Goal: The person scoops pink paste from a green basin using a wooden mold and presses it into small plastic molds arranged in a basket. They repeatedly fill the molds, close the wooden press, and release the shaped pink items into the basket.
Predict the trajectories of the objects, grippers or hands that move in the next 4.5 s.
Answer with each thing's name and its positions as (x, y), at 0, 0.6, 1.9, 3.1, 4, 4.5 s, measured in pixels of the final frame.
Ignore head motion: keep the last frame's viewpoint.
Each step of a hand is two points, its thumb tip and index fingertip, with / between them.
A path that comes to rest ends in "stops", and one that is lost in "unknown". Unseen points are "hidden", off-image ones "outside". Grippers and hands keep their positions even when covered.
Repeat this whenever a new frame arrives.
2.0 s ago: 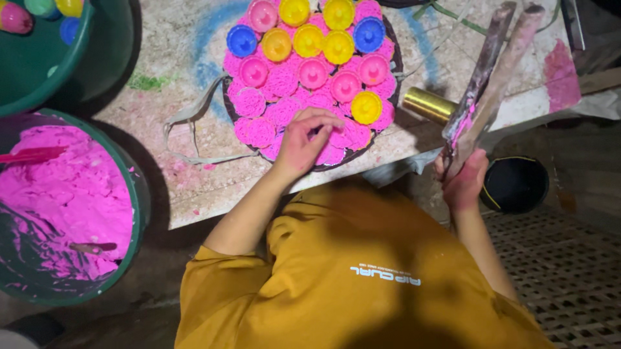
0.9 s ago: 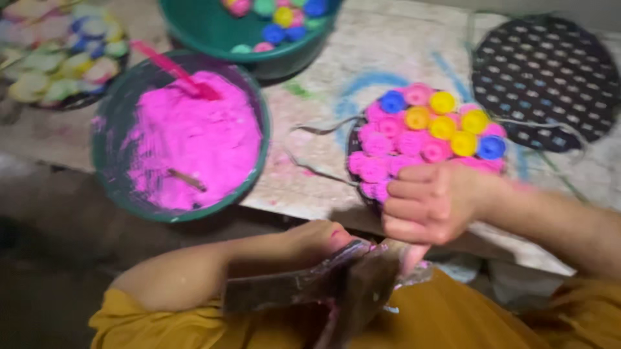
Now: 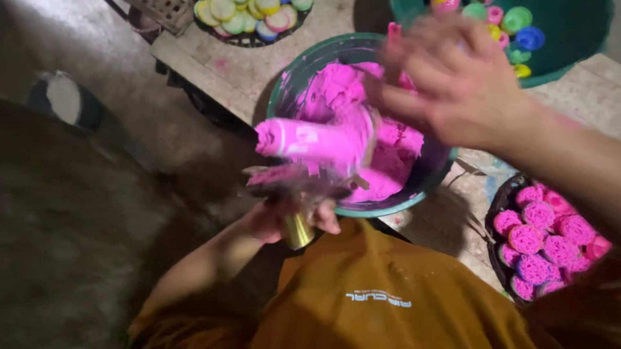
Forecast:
wooden press half with brass barrel: (296, 189) (271, 128) (326, 156) (325, 157) (271, 131) (296, 103)
wooden press half with plunger: (357, 141) (259, 70) (366, 97) (364, 97) (277, 78) (304, 41)
small wooden spatula: hidden hidden (394, 118) hidden (382, 120) (348, 148)
left hand: (284, 172)/(288, 163) (293, 126)/(294, 126) (345, 144)/(335, 102) (330, 141)/(327, 104) (306, 128)/(298, 118) (312, 108)/(281, 63)
right hand: (410, 109)/(389, 91) (359, 104)/(351, 104) (429, 135)/(413, 120) (376, 165)/(374, 152) (433, 159)/(412, 124) (387, 170)/(375, 148)

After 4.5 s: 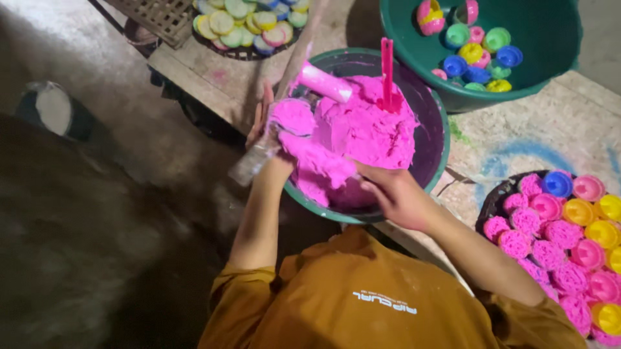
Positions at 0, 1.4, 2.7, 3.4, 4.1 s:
wooden press half with brass barrel: (288, 124) (441, 226) outside outside outside
wooden press half with plunger: (296, 70) (603, 184) outside outside outside
small wooden spatula: (340, 169) (320, 129) stops
left hand: (303, 129)/(276, 88) (455, 247)/(474, 224) outside outside outside
right hand: (372, 186)/(361, 165) outside/(603, 124) outside outside outside

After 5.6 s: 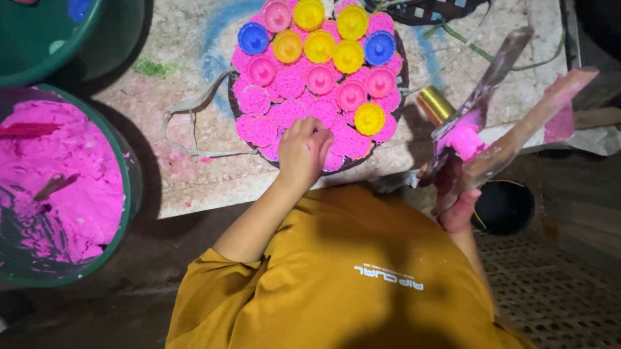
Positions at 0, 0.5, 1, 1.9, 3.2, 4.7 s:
wooden press half with brass barrel: (448, 128) (442, 128) (426, 125) (389, 119) (391, 105) (365, 90)
wooden press half with plunger: (500, 153) (494, 152) (475, 142) (422, 109) (416, 94) (378, 67)
left hand: (329, 144)/(327, 141) (318, 147)/(328, 129) (321, 141)/(329, 132) (340, 30)/(362, 40) (351, 5)/(369, 22) (301, 15)/(314, 27)
right hand: (481, 195)/(448, 149) (479, 193)/(441, 152) (471, 181)/(431, 151) (448, 137)/(440, 161) (445, 119)/(439, 142) (411, 66)/(432, 115)

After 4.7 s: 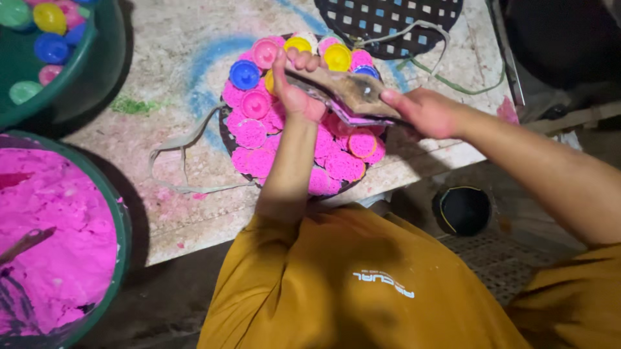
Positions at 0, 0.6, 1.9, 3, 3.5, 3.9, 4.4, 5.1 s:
wooden press half with brass barrel: (347, 116) (338, 117) (350, 99) (312, 326) outside outside outside outside
wooden press half with plunger: (357, 95) (345, 97) (364, 83) outside outside outside outside outside
small wooden spatula: (27, 243) (27, 243) (27, 243) (27, 243) (27, 243) (27, 243) outside (24, 234)
left hand: (277, 53)/(290, 63) (273, 60)/(284, 71) (309, 51)/(319, 52) (284, 235)/(285, 188) outside outside outside outside
right hand: (388, 92)/(409, 133) (374, 99)/(385, 127) (395, 89)/(407, 118) outside/(398, 307) outside outside outside outside

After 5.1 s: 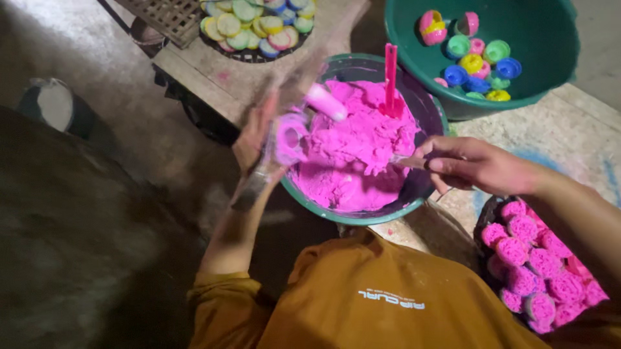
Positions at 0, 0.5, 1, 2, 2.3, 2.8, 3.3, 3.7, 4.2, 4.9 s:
wooden press half with brass barrel: (286, 141) (316, 162) (306, 168) (285, 170) (309, 160) (298, 136) (307, 123) (284, 110) (384, 186) (518, 303)
wooden press half with plunger: (299, 85) (354, 139) (351, 122) (325, 108) (349, 110) (305, 67) (312, 51) (297, 45) (474, 130) (575, 341)
small wooden spatula: (398, 160) (384, 157) (368, 153) (360, 156) (346, 142) (323, 120) (342, 148) (346, 140) (372, 163) (442, 227)
left hand: (289, 128)/(264, 90) (336, 163)/(339, 136) (334, 163)/(335, 139) (302, 145)/(295, 108) (324, 152)/(323, 113) (311, 122)/(297, 95) (309, 114)/(286, 87) (299, 115)/(284, 92) (384, 209)/(401, 208) (527, 330)/(550, 308)
right hand: (433, 166)/(418, 167) (377, 186)/(362, 169) (418, 167)/(382, 152) (446, 186)/(406, 147) (357, 163)/(356, 150) (355, 157)/(345, 125) (363, 166)/(357, 145) (373, 167)/(368, 148) (508, 133)/(477, 96) outside/(620, 335)

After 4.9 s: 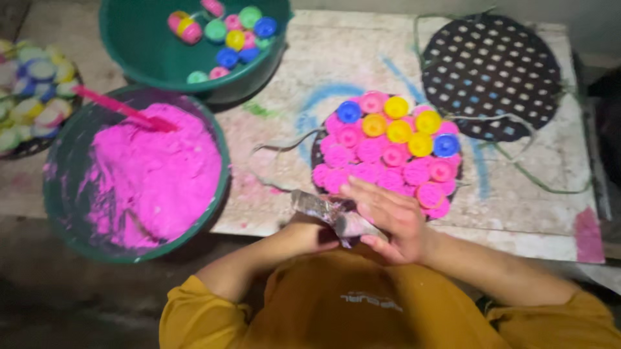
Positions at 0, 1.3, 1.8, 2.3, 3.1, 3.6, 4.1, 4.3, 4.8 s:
wooden press half with brass barrel: (332, 218) (600, 208) (600, 208) (600, 208) (600, 208) (600, 208) (600, 208) (600, 208) (583, 202)
wooden press half with plunger: (354, 225) (564, 196) (564, 196) (564, 196) (564, 196) (564, 196) (564, 196) (564, 196) (548, 196)
round woven basket of colorful molds with string handles: (388, 158) (388, 158) (403, 166) (414, 158) (413, 152) (418, 151) (395, 151) (389, 156) (389, 156)
left hand: (351, 234)/(357, 204) (298, 172)/(294, 164) (296, 148)/(291, 136) (342, 88)/(343, 78) (498, 35)/(492, 41) (517, 79)/(509, 80) (337, 183)/(332, 195) (304, 216)/(296, 220) (338, 168)/(336, 158)
right hand: (359, 239)/(353, 205) (522, 196)/(582, 192) (529, 147)/(529, 146) (576, 124)/(576, 102) (409, 225)/(383, 203) (364, 198)/(345, 166) (382, 214)/(376, 204) (483, 182)/(529, 159) (541, 226)/(616, 219)

